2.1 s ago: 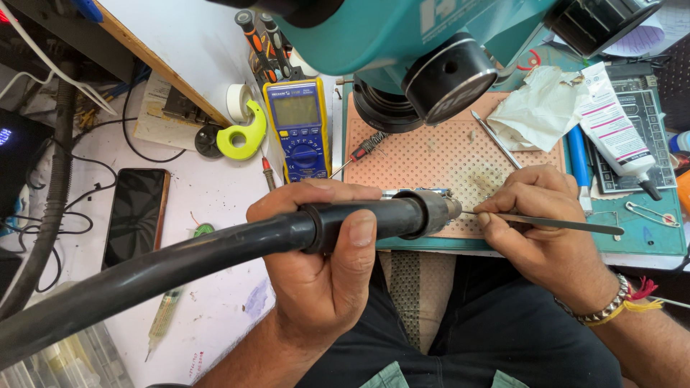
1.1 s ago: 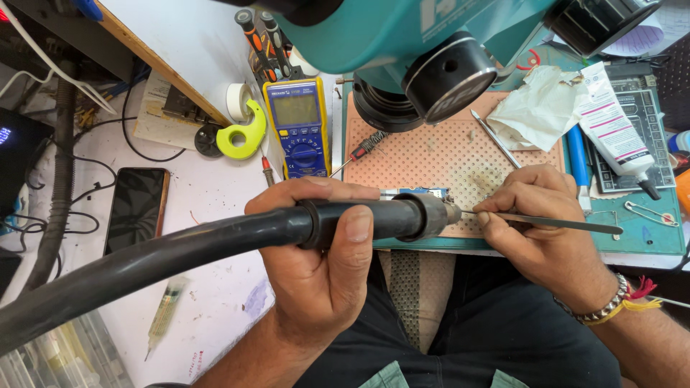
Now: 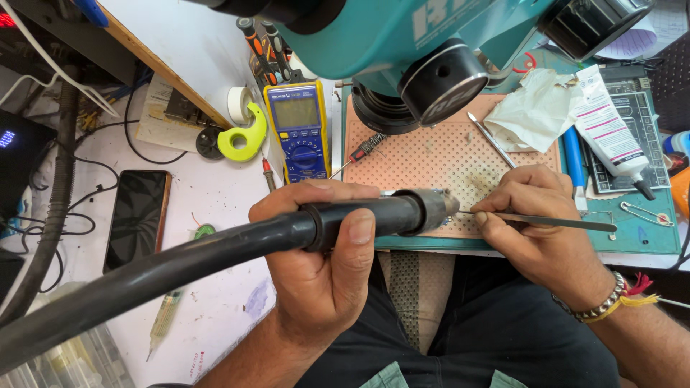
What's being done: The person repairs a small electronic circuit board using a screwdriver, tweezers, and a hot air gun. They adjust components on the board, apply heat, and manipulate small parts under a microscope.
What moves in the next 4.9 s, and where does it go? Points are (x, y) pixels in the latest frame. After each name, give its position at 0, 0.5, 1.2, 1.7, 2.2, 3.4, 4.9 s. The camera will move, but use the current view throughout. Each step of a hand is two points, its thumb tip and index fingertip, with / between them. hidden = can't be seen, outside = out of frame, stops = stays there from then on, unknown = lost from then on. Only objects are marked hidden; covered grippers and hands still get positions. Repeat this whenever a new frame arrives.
black hot air gun: (375, 218) (378, 216) (377, 218) (377, 218) (374, 218) outside outside
long metal tweezers: (536, 219) (536, 218) (535, 218) (536, 219) (536, 218) (521, 211) (530, 221)
left hand: (363, 221)/(326, 198) (366, 220)/(329, 198) (365, 222)/(329, 193) (365, 222)/(327, 198) (357, 222)/(320, 200) outside outside
right hand: (481, 223)/(483, 218) (480, 222)/(483, 217) (480, 222)/(482, 217) (481, 222)/(483, 217) (482, 221)/(485, 218) (476, 214)/(477, 205) (482, 223)/(481, 215)

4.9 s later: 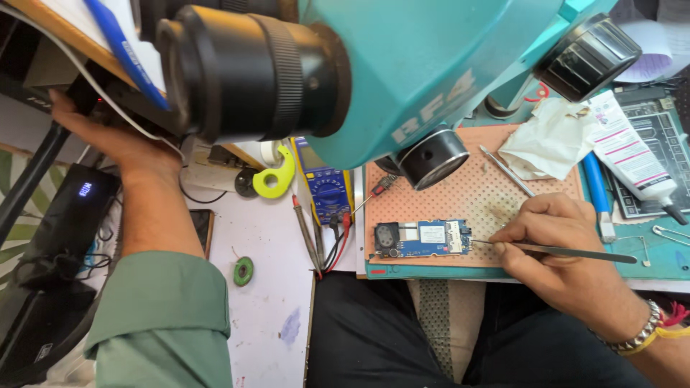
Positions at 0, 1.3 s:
left hand: (24, 86)/(71, 36) (368, 299)/(346, 268)

